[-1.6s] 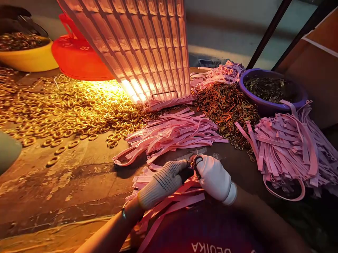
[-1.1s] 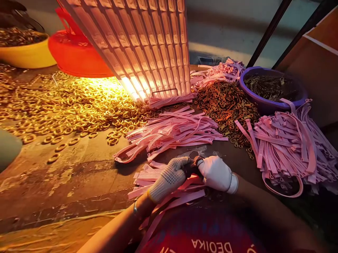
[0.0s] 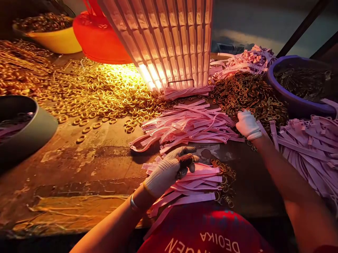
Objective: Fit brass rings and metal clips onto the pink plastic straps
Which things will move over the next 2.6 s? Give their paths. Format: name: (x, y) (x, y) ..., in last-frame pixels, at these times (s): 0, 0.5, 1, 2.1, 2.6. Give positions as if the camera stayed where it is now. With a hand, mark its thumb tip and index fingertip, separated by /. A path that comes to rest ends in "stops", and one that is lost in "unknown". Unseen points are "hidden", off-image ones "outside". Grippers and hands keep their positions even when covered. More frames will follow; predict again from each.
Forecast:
pink plastic strap: hidden hidden hidden (191, 110) (176, 148)
handful of metal clips and rings: (222, 155) (213, 155) (221, 157) hidden (197, 161)
left hand: (196, 155)/(198, 151) (208, 171)/(213, 153) (199, 170)/(202, 159) (184, 149)/(188, 153) (165, 138)/(169, 134)
right hand: (238, 121)/(237, 118) (203, 168)/(196, 158) (211, 165)/(210, 156) (200, 112)/(202, 113) (201, 167)/(199, 165)

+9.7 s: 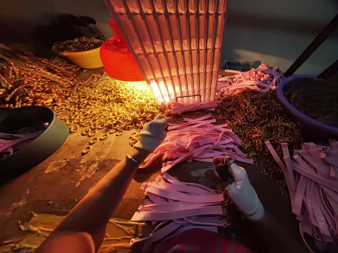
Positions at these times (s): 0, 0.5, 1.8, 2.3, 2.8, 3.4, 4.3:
pink plastic strap: (177, 126) (166, 108) (196, 191) (201, 188) (213, 192) hidden hidden
handful of metal clips and rings: (222, 165) (221, 172) (214, 180) (216, 183) hidden hidden hidden
left hand: (168, 127)/(173, 126) (153, 108)/(143, 93) (205, 188)/(209, 191) (197, 193)/(195, 197) (208, 181)/(209, 176) (215, 177)/(210, 191) (209, 180)/(200, 195)
right hand: (220, 173)/(213, 165) (225, 183)/(216, 173) (220, 190)/(214, 184) (219, 195)/(216, 187) (262, 135)/(258, 135) (257, 125)/(255, 124) (259, 137)/(255, 136)

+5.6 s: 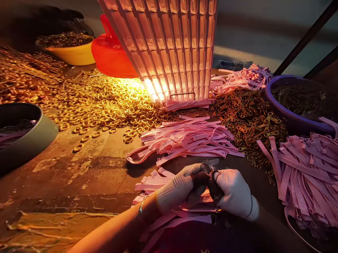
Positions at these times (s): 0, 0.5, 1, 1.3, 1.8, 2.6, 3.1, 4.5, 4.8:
pink plastic strap: (203, 191) (182, 185) (180, 185) (180, 185) (180, 185) hidden hidden hidden hidden
pink plastic strap: hidden hidden (174, 123) (171, 126) (179, 109) (206, 151) (208, 155) (195, 178) (202, 176)
brass ring with clip: (210, 171) (216, 166) (216, 175) (216, 175) hidden hidden hidden hidden hidden
handful of metal clips and rings: (214, 176) (223, 164) (240, 172) (232, 169) (220, 169) (214, 169) (213, 171) (221, 179) (224, 175)
left hand: (210, 178)/(205, 182) (204, 113)/(205, 115) (166, 126)/(166, 125) (165, 127)/(167, 126) (186, 141)/(185, 133) (213, 171)/(213, 170) (208, 168)/(201, 181) unknown
right hand: (208, 187)/(215, 190) (222, 169)/(214, 163) (238, 183)/(233, 171) (231, 180)/(224, 169) (222, 176)/(212, 167) (216, 180)/(208, 169) (220, 184)/(213, 178) (225, 190)/(222, 185) (233, 182)/(223, 171)

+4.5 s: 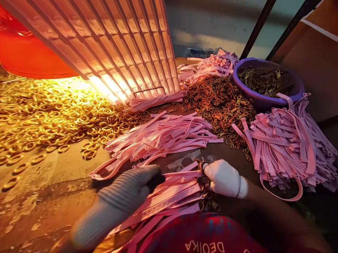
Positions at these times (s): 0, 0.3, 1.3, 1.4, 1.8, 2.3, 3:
handful of metal clips and rings: (203, 169) (205, 164) (201, 172) (201, 171) (202, 169) (199, 171) (198, 174)
right hand: (208, 177)/(205, 173) (214, 168)/(204, 160) (207, 171)/(203, 172) (203, 172)/(201, 175) (213, 182)/(203, 170) (207, 167)/(205, 176) (206, 179)/(207, 187)

